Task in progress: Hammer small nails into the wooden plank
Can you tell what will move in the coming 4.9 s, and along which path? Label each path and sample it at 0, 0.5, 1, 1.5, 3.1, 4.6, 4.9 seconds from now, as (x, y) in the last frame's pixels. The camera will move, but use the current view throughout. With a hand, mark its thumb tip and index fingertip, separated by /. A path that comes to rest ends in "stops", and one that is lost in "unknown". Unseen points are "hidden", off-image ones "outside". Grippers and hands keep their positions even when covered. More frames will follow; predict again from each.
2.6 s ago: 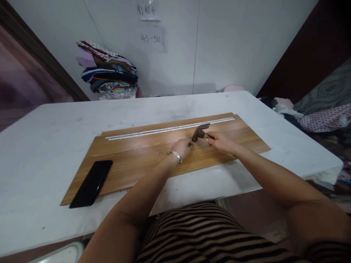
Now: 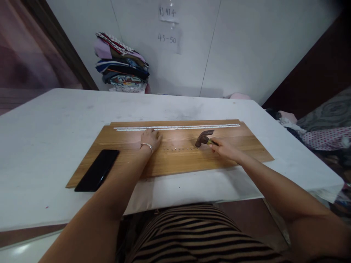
claw hammer with black grip: (207, 140) (207, 141) (207, 141) (207, 140) (208, 137) (192, 140) (193, 139)
left hand: (160, 135)/(159, 135) (160, 135)/(159, 135) (160, 135)/(159, 135) (160, 135)/(158, 135) (158, 130)/(158, 130) (194, 145)/(190, 148) (196, 144)/(192, 148)
right hand: (209, 145)/(212, 149) (209, 145)/(211, 149) (209, 145)/(211, 149) (209, 145)/(211, 149) (208, 143)/(210, 145) (234, 136)/(235, 138) (233, 136)/(235, 138)

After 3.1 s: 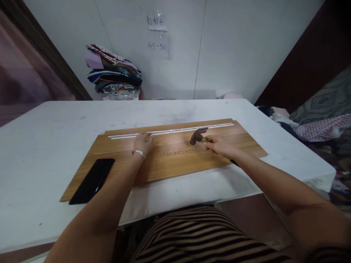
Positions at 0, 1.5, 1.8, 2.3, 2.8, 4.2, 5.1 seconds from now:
claw hammer with black grip: (201, 138) (186, 142) (188, 141) stops
left hand: (152, 135)/(153, 135) (189, 147)/(185, 150) (191, 146)/(187, 150) stops
right hand: (202, 144)/(205, 146) (228, 135)/(229, 136) stops

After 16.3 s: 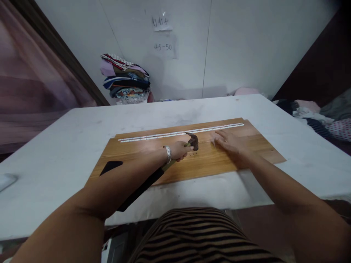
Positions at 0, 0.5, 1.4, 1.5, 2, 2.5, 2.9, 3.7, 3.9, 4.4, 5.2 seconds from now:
right hand: (217, 139)/(213, 134) (218, 140)/(216, 139) stops

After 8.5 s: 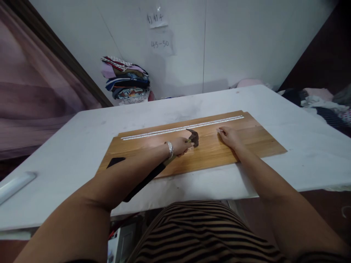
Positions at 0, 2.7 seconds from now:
claw hammer with black grip: (191, 138) (204, 125)
right hand: (219, 131)/(216, 131) (199, 133)/(204, 131)

